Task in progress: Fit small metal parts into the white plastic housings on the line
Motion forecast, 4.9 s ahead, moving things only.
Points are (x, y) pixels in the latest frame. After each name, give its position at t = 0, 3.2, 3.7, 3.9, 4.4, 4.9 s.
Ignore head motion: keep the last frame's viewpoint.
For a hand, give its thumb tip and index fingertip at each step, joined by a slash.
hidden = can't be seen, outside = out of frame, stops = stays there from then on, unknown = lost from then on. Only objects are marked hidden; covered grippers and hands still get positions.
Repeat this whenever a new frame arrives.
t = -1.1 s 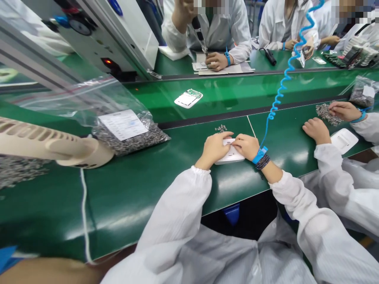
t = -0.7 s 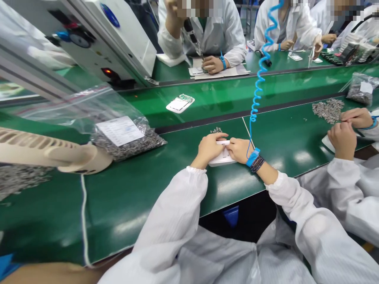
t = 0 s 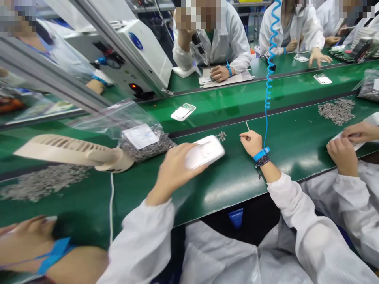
left hand: (206, 164)/(200, 147) (198, 170)/(195, 163) (269, 265)/(276, 248) (231, 186)/(237, 184) (221, 146)/(220, 135) (222, 144)/(219, 136)

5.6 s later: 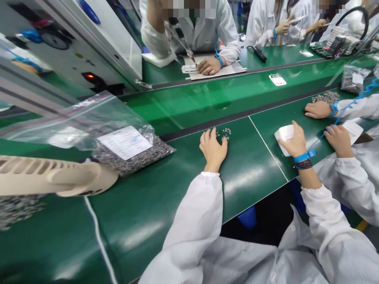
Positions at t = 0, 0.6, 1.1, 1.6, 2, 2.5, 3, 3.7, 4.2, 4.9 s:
white plastic housing: (287, 139) (237, 156) (237, 156) (232, 150) (232, 150) (232, 150) (233, 151) (231, 150) (234, 151) (131, 197)
small metal part: hidden (230, 129) (235, 129) (233, 136) (231, 140) (228, 143) (231, 145) hidden hidden hidden
left hand: (224, 138)/(216, 128) (206, 136)/(203, 128) (230, 148)/(233, 139) (226, 146)/(227, 138) (226, 145)/(227, 138) (226, 146)/(229, 137) (228, 145)/(228, 137) (222, 142)/(227, 138) (235, 161)/(231, 141) (146, 193)/(113, 199)
right hand: (278, 139)/(285, 122) (230, 131)/(228, 127) (235, 127)/(234, 127) (235, 138)/(232, 138) (234, 140)/(227, 143) (231, 142)/(228, 144) (233, 145)/(234, 148) (234, 143)/(228, 137) (238, 132)/(235, 122) (242, 129)/(237, 124)

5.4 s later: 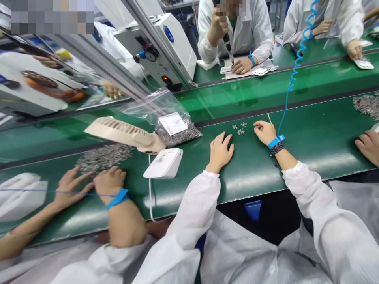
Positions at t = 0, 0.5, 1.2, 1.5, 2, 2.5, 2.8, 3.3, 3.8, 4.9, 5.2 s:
left hand: (231, 143)/(229, 134) (237, 133)/(235, 125) (230, 133)/(230, 126) (229, 131)/(230, 127) (236, 130)/(239, 130) (242, 134)/(243, 129) (243, 134)/(242, 127) (242, 133)/(241, 128) (242, 134)/(246, 132) (230, 132)/(233, 132) (232, 132)/(233, 130)
right hand: (257, 128)/(253, 126) (255, 130)/(252, 129) (255, 130)/(253, 129) (255, 130)/(252, 129) (248, 131)/(247, 129) (242, 134)/(244, 132) (242, 135)/(245, 133) (242, 134)/(246, 133) (243, 134)/(246, 132) (256, 131)/(252, 131) (253, 132)/(251, 131)

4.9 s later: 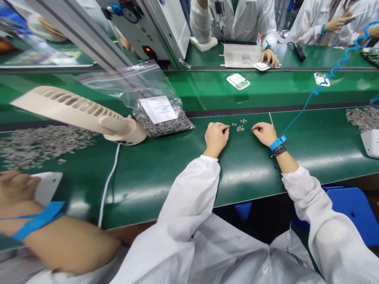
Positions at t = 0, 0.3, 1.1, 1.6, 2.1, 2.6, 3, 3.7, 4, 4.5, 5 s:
left hand: (227, 128)/(230, 128) (230, 129)/(231, 127) (238, 132)/(239, 127) (241, 133)/(242, 127) (241, 133)/(243, 128) (240, 133)/(241, 130) (239, 132)/(239, 128) (231, 131)/(232, 128) (225, 130)/(227, 126) (231, 131)/(233, 125) (240, 130)/(244, 121)
right hand: (255, 131)/(251, 130) (253, 131)/(250, 129) (254, 130)/(252, 129) (251, 128)/(249, 129) (243, 130)/(243, 131) (244, 129)/(243, 130) (249, 130)/(245, 129) (249, 130)/(246, 128) (253, 127)/(250, 126) (252, 128)/(250, 128) (243, 128)/(241, 126)

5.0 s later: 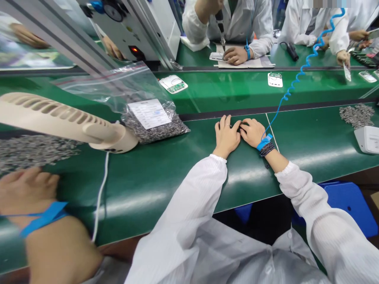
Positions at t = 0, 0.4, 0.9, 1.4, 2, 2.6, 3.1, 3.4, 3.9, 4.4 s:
left hand: (237, 132)/(240, 122) (237, 132)/(240, 123) (239, 133)/(243, 126) (238, 131)/(241, 127) (237, 130)/(237, 135) (230, 129)/(232, 127) (242, 135)/(243, 130) (242, 135)/(243, 130) (239, 135)/(240, 128) (236, 132)/(237, 131)
right hand: (240, 129)/(238, 128) (241, 128)/(239, 125) (245, 126)/(244, 126) (243, 128)/(242, 128) (246, 127)/(244, 127) (257, 127)/(253, 126) (251, 130)/(248, 129) (250, 132)/(247, 130) (250, 131)/(247, 127) (243, 135)/(241, 133)

